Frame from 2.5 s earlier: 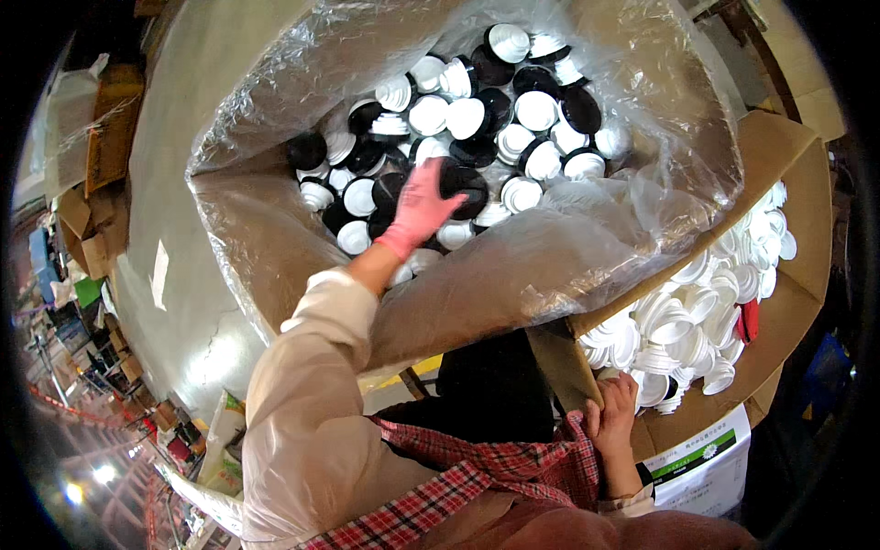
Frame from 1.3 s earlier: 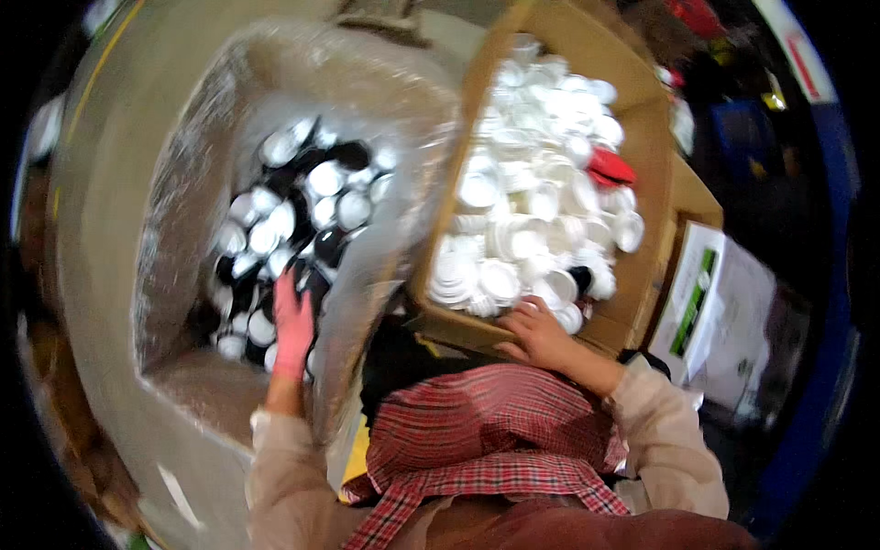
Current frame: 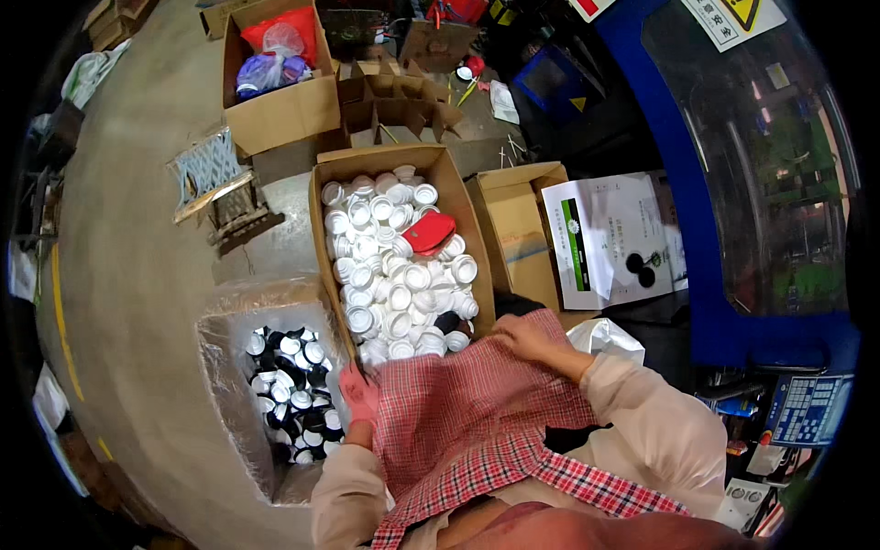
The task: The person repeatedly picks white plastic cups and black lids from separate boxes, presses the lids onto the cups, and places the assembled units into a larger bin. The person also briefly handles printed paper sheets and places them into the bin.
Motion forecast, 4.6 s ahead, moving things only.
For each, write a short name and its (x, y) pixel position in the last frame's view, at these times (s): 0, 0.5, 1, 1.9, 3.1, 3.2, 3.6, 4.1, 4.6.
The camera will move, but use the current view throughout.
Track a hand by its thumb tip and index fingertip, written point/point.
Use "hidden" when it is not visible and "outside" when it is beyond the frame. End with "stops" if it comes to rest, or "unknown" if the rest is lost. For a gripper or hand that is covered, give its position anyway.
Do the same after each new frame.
stack of folded newspapers: (503, 102) (503, 102) (503, 102) (468, 83) (383, 95) stops
newspaper sheet with red border and photos: hidden hidden hidden hidden (447, 88) (448, 98) (463, 109) (400, 153) (380, 294)
left hand: (372, 373)/(360, 360) (393, 179)/(390, 154) (387, 177)/(380, 168) (389, 185)/(385, 176) (398, 172)/(397, 164) (398, 173)/(397, 164) (400, 172)/(399, 163) (406, 182)/(369, 163) (355, 306)/(352, 303)
right hand: (498, 340)/(497, 333) (510, 151)/(512, 148) (498, 120)/(491, 116) (487, 106)/(481, 102) (414, 88)/(408, 79) (426, 91)/(420, 84) (468, 89)/(465, 85) (439, 141)/(431, 134) (424, 276)/(401, 259)

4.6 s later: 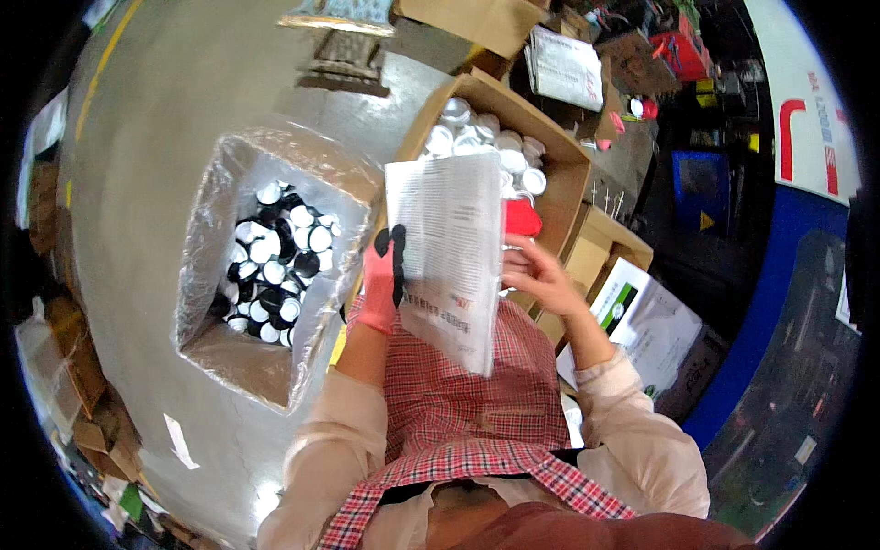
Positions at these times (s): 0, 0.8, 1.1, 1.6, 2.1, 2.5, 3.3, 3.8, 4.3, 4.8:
newspaper sheet with red border and photos: (447, 254) (479, 328) (467, 377) (457, 408) (547, 369) (554, 368) hidden hidden (239, 414) (236, 248)
newspaper sheet with blue advert: hidden hidden hidden hidden hidden hidden (581, 371) (538, 379) hidden hidden
left hand: (405, 239)/(402, 231) (461, 316)/(454, 293) (424, 342)/(425, 336) (450, 374)/(448, 361) (514, 351)/(514, 335) (574, 330)/(565, 317) (579, 334)/(585, 321) (508, 363)/(524, 361) (237, 405)/(235, 399) (286, 294)/(277, 276)
right hand: (509, 279)/(498, 241) (461, 333)/(464, 311) (430, 366)/(438, 342) (448, 369)/(450, 354) (601, 343)/(604, 335) (552, 368)/(575, 347) (648, 392)/(647, 389) (659, 394)/(663, 390) (339, 280)/(327, 271) (330, 215)/(331, 213)

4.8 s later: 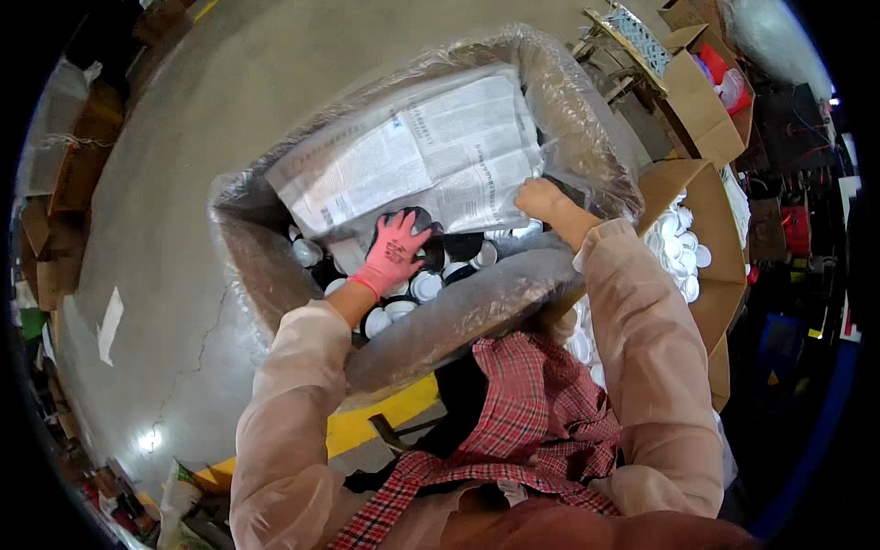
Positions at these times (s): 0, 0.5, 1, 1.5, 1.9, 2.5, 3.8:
newspaper sheet with red border and photos: (413, 154) (432, 184) (431, 168) (475, 160) (427, 201) (320, 239) (293, 221)
newspaper sheet with blue advert: hidden hidden hidden (415, 228) (481, 145) (494, 147) (741, 440)
left hand: (420, 259)/(427, 228) (435, 217)/(429, 192) (432, 200)/(423, 178) (432, 191)/(428, 192) (405, 194)/(414, 186) (226, 278)/(214, 274) (213, 240)/(211, 231)
right hand: (528, 207)/(528, 206) (534, 200)/(533, 200) (495, 199)/(501, 189) (480, 204)/(467, 185) (470, 213)/(448, 206) (552, 123)/(550, 121) (693, 455)/(691, 460)

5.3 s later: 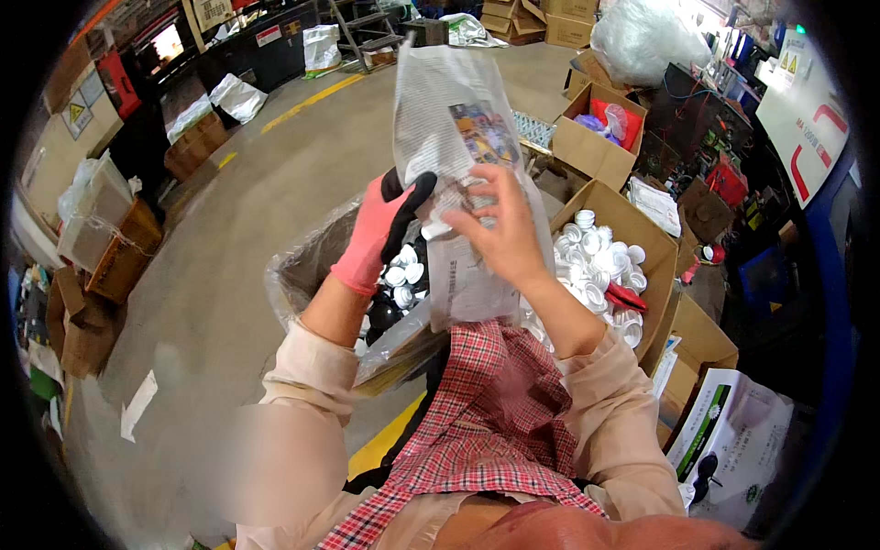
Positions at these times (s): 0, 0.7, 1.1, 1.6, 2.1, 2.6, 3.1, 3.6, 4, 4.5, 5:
newspaper sheet with red border and photos: (467, 179) (370, 219) (389, 296) (396, 324) (409, 330) (396, 307) (368, 249) (394, 259) (401, 279) (408, 280) (405, 290)
left hand: (431, 179)/(434, 180) (259, 201)/(252, 192) (383, 224)/(386, 250) (380, 257)/(375, 251) (380, 239)/(374, 248) (338, 236)/(340, 237) (242, 312)/(240, 318) (328, 310)/(324, 277) (375, 365)/(369, 350) (380, 313)/(369, 296) (360, 294)/(344, 274)
right hand: (447, 216)/(475, 174) (479, 201)/(473, 200) (400, 255)/(410, 247) (395, 220)/(394, 239) (391, 234)/(389, 243) (387, 236)/(392, 243) (474, 187)/(474, 181) (487, 196)/(480, 191) (476, 230)/(476, 230) (479, 287)/(455, 276) (454, 252)/(443, 233)

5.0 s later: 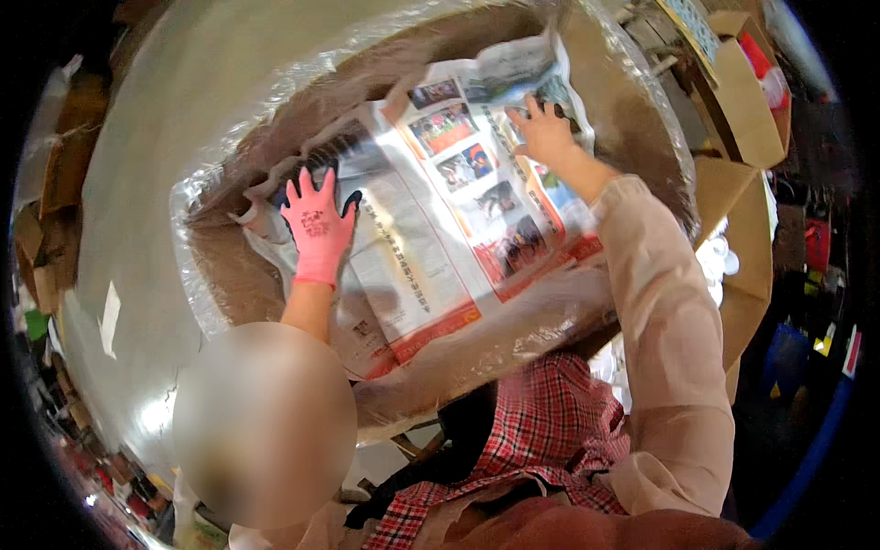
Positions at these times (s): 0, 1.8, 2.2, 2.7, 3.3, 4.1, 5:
newspaper sheet with red border and photos: (429, 209) (427, 223) (444, 224) (424, 213) (424, 221) (448, 196) (503, 249)
black round lid: hidden hidden hidden hidden hidden (666, 421) (641, 382)
left hand: (348, 208)/(322, 171) (488, 123)/(483, 92) (523, 154)/(529, 115) (543, 242)/(552, 218) (378, 337)/(397, 317) (392, 248)/(390, 209) (656, 420)/(651, 397)
right hand: (525, 154)/(514, 114) (539, 255)/(523, 220) (514, 335)/(513, 294) (510, 337)/(516, 309) (524, 330)/(526, 301) (587, 410)/(599, 390) (657, 383)/(658, 378)

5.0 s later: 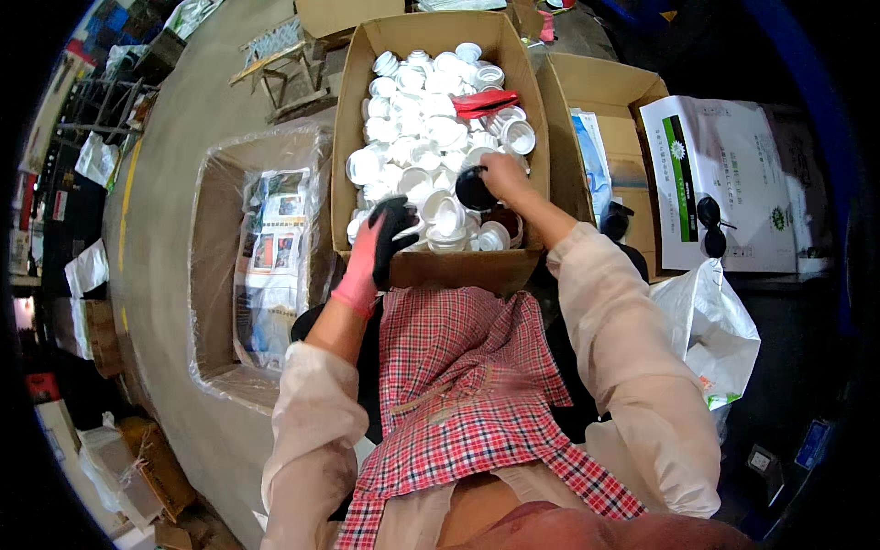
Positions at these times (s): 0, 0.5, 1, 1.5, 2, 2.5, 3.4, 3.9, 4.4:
black round lid: (477, 188) (385, 161) (409, 151) (419, 158) (424, 152) (425, 151) (429, 158) (460, 163) (403, 155)
white ribbed plastic cup: hidden (490, 198) (446, 142) (441, 157) (436, 160) (437, 159) (440, 165) (465, 171) (408, 155)
left hand: (388, 205)/(404, 198) (341, 155)/(395, 138) (372, 153)/(400, 137) (429, 168)/(414, 125) (435, 180)/(419, 131) (434, 181)/(420, 131) (451, 183)/(428, 131) (461, 186)/(440, 164) (416, 166)/(389, 136)
right hand: (484, 173)/(485, 170) (471, 215)/(485, 210) (455, 188)/(443, 121) (445, 191)/(443, 126) (447, 191)/(433, 129) (446, 191)/(432, 129) (442, 187)/(435, 123) (476, 112)/(468, 140) (435, 184)/(424, 127)

